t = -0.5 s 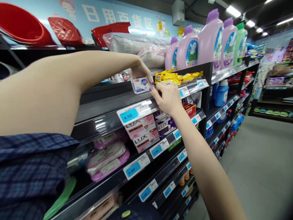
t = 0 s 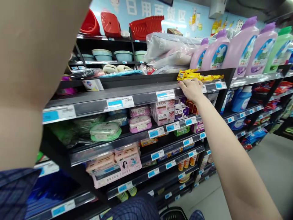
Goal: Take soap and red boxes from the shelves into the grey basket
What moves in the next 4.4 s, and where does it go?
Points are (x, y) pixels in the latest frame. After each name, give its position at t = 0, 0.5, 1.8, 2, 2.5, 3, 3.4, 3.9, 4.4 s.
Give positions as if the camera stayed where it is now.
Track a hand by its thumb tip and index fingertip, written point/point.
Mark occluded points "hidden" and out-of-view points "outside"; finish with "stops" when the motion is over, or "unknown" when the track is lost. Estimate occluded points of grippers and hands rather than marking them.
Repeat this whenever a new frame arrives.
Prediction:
white Safeguard soap box: (164, 127) outside outside outside outside outside outside outside outside
right hand: (178, 78)/(179, 83) outside unknown

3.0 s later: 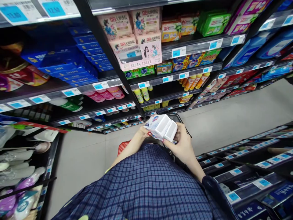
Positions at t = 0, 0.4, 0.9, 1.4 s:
white Safeguard soap box: (159, 125) (165, 134) (174, 147) (172, 141)
white Safeguard soap box: (168, 131) (162, 140) (150, 132) (142, 129)
right hand: (163, 140)/(171, 125) (165, 147)/(169, 136) (172, 150)/(176, 150) (172, 144)/(175, 142)

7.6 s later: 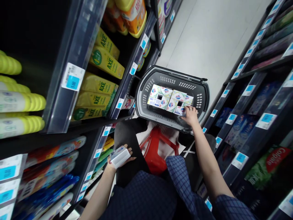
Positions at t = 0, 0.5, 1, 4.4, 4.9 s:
white Safeguard soap box: hidden hidden (123, 155) outside (191, 140)
right hand: (181, 116)/(184, 107) (170, 99)/(179, 100) (176, 109)/(182, 109) outside (186, 153)/(201, 131)

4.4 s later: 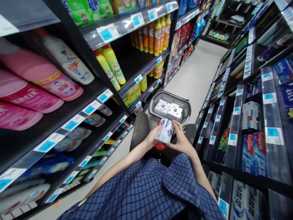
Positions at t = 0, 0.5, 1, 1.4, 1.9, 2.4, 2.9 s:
white Safeguard soap box: (165, 131) (183, 114) (181, 110) stops
left hand: (161, 125)/(167, 124) (167, 114)/(167, 113) (168, 113)/(167, 111) stops
right hand: (166, 143)/(171, 120) (181, 120)/(187, 109) (181, 114)/(183, 106) (179, 113)/(182, 107) (179, 113)/(181, 107) (180, 117)/(181, 118) (179, 117)/(180, 118)

